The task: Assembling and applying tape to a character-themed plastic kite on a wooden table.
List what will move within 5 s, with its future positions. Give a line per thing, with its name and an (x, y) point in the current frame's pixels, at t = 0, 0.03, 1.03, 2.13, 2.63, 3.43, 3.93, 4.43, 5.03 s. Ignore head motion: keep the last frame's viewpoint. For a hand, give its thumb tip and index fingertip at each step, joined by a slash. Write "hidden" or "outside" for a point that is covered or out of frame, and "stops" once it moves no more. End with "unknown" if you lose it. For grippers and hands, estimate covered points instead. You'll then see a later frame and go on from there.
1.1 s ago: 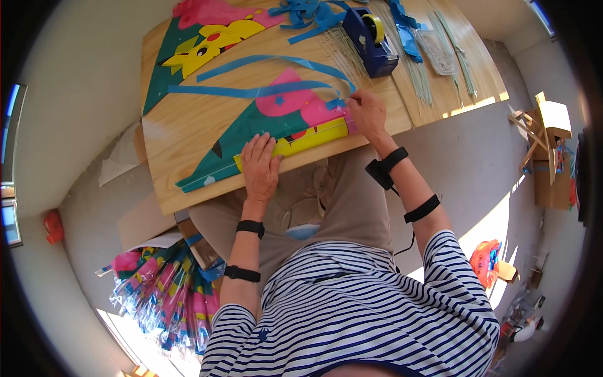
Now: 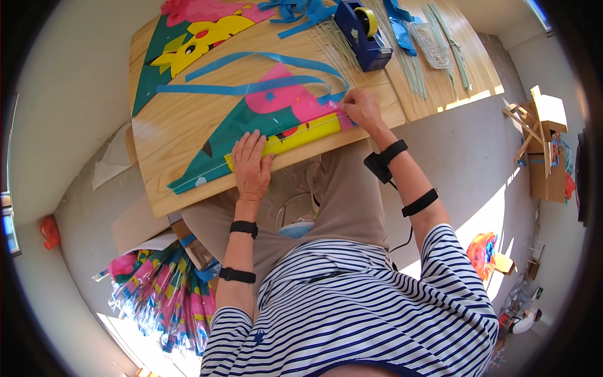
blue ribbon kite tails: (273, 83) (273, 83) (273, 83) (272, 84) (304, 72) (267, 120) stops
right hand: (342, 104)/(345, 103) (342, 105)/(344, 104) (342, 109)/(344, 104) (330, 91)/(350, 73) (370, 59)/(365, 58) (224, 161)/(209, 152) (326, 105)/(321, 91) (291, 136)/(297, 111) (287, 141)/(295, 112)

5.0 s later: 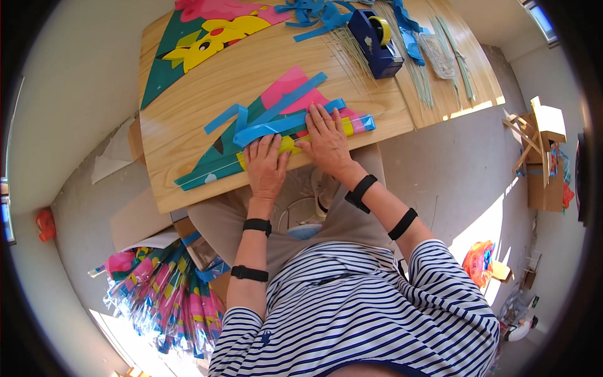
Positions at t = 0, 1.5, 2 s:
right hand: (299, 143)/(309, 114) (291, 149)/(300, 117) (289, 155)/(301, 117)

